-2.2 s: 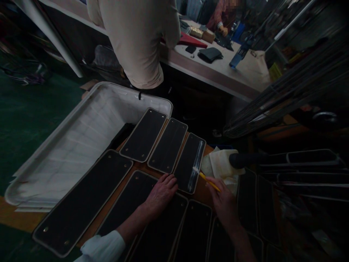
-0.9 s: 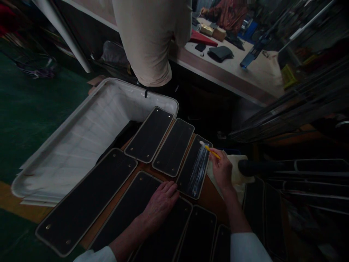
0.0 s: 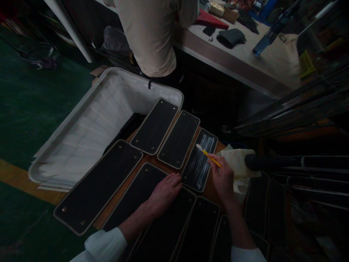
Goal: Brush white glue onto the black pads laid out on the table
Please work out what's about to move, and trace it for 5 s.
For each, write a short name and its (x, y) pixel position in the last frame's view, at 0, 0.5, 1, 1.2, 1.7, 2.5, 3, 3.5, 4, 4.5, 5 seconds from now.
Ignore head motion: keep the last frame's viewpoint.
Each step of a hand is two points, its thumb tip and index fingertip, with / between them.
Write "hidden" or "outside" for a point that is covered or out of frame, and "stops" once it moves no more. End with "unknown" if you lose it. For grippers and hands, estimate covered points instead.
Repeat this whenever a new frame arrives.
yellow-handled glue brush: (208, 156) (205, 188) (201, 122) (196, 123) (179, 168) (184, 131) (185, 132) (173, 143) (171, 154) (173, 110) (160, 123)
left hand: (178, 190)/(183, 185) (180, 191)/(185, 185) (164, 166)/(169, 161) (164, 165)/(169, 161) (163, 166)/(168, 161) (160, 165)/(165, 161) (158, 167)/(165, 162) (156, 166)/(163, 162) (156, 168)/(162, 161) (142, 152)/(148, 146) (140, 148)/(144, 144)
right hand: (211, 161)/(208, 156) (208, 195)/(204, 188) (202, 123)/(200, 120) (197, 125)/(195, 123) (182, 171)/(178, 168) (185, 134)/(183, 131) (186, 136)/(184, 133) (174, 149)/(169, 144) (172, 158)/(168, 154) (175, 112)/(174, 110) (160, 126)/(158, 123)

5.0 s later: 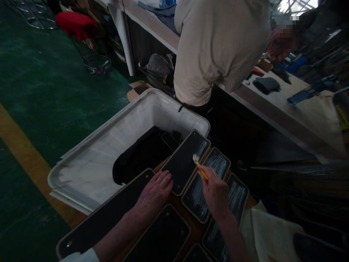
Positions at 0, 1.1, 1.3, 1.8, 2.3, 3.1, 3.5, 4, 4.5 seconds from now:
yellow-handled glue brush: (201, 168) (182, 190) (186, 192) (197, 143) (188, 165) (185, 218) outside outside (131, 243)
left hand: (169, 189)/(174, 182) (160, 185)/(166, 176) (160, 185)/(165, 176) (159, 185)/(165, 176) (158, 185)/(163, 178) (158, 188)/(163, 181) outside/(37, 245) outside outside
right hand: (201, 173)/(198, 167) (184, 198)/(178, 189) (188, 199)/(183, 191) (197, 145)/(196, 141) (188, 174)/(185, 166) (187, 229)/(183, 218) outside outside outside/(128, 238)

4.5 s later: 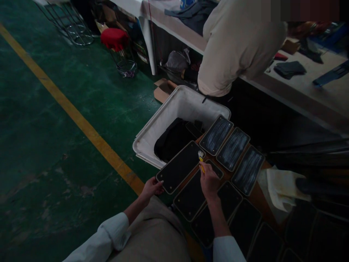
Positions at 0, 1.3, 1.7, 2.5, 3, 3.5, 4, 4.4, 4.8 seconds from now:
yellow-handled glue brush: (202, 163) (186, 181) (196, 161) (195, 162) (174, 174) (194, 156) (176, 186) (266, 212) (333, 243)
left hand: (166, 181)/(161, 181) (165, 182)/(161, 181) (165, 182)/(161, 181) (165, 182)/(161, 181) (163, 182)/(161, 180) (164, 182)/(161, 180) (164, 182)/(161, 180) (170, 196)/(168, 195) (188, 216)/(183, 210)
right hand: (202, 168)/(200, 163) (188, 189)/(185, 183) (195, 167)/(193, 162) (197, 165)/(196, 161) (175, 181)/(171, 176) (195, 161)/(194, 157) (179, 191)/(175, 186) (271, 220)/(266, 211) (334, 246)/(326, 236)

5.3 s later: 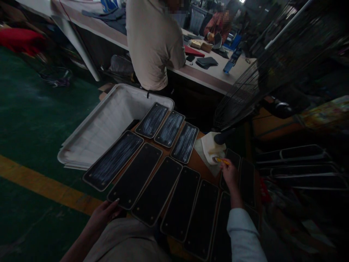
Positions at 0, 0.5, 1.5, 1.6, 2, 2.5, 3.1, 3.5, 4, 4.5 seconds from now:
yellow-handled glue brush: (221, 160) (220, 164) (228, 168) (228, 169) (224, 166) (226, 167) (229, 169) (226, 168) (219, 168) (183, 180)
left hand: (124, 202)/(122, 199) (123, 201)/(121, 199) (124, 202)/(122, 198) (123, 202)/(122, 199) (124, 200)/(122, 197) (123, 202)/(121, 199) (123, 201)/(122, 198) (124, 202)/(121, 199) (119, 198)/(120, 197) (112, 196)/(114, 197)
right hand: (222, 161)/(220, 159) (220, 165)/(218, 163) (231, 168)/(232, 170) (233, 170)/(234, 174) (233, 166)/(231, 171) (236, 168)/(235, 174) (234, 170)/(237, 172) (226, 169)/(225, 166) (219, 175)/(219, 170) (185, 186)/(186, 179)

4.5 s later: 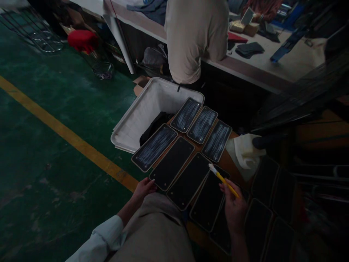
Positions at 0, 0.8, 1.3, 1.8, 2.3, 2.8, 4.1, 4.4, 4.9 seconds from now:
yellow-handled glue brush: (224, 180) (189, 152) (168, 186) (182, 156) (162, 183) (178, 158) (184, 145) (171, 160) (177, 146)
left hand: (156, 180)/(155, 180) (153, 177)/(151, 180) (153, 176)/(151, 180) (151, 177)/(150, 181) (150, 176)/(148, 180) (150, 177)/(150, 180) (155, 178)/(155, 186) (153, 175)/(154, 184) (149, 173)/(150, 179)
right hand: (227, 187)/(226, 180) (189, 154)/(189, 151) (168, 194)/(165, 186) (183, 161)/(182, 157) (162, 190)/(159, 184) (179, 161)/(178, 157) (184, 148)/(184, 145) (171, 165)/(169, 160) (177, 148)/(177, 145)

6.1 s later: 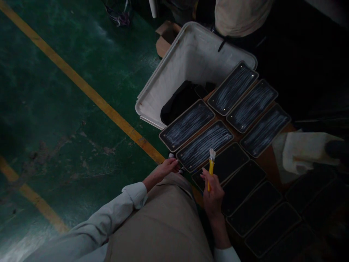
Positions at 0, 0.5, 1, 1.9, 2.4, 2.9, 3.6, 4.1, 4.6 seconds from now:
yellow-handled glue brush: (211, 168) (207, 166) (207, 167) (218, 175) (266, 194) (252, 197) (268, 187) (265, 183) (247, 184)
left hand: (180, 160)/(179, 165) (186, 175)/(189, 172) (186, 180)/(187, 173) (201, 192)/(201, 193) (241, 229)/(240, 230) (241, 237)/(243, 230) (182, 175)/(176, 168) (204, 191)/(202, 184) (204, 192)/(208, 185)
right hand: (206, 180)/(203, 170) (199, 178)/(195, 171) (199, 178)/(196, 172) (205, 186)/(204, 179) (255, 199)/(250, 192) (235, 203)/(232, 196) (269, 197)/(264, 186) (265, 191)/(264, 182) (237, 197)/(233, 186)

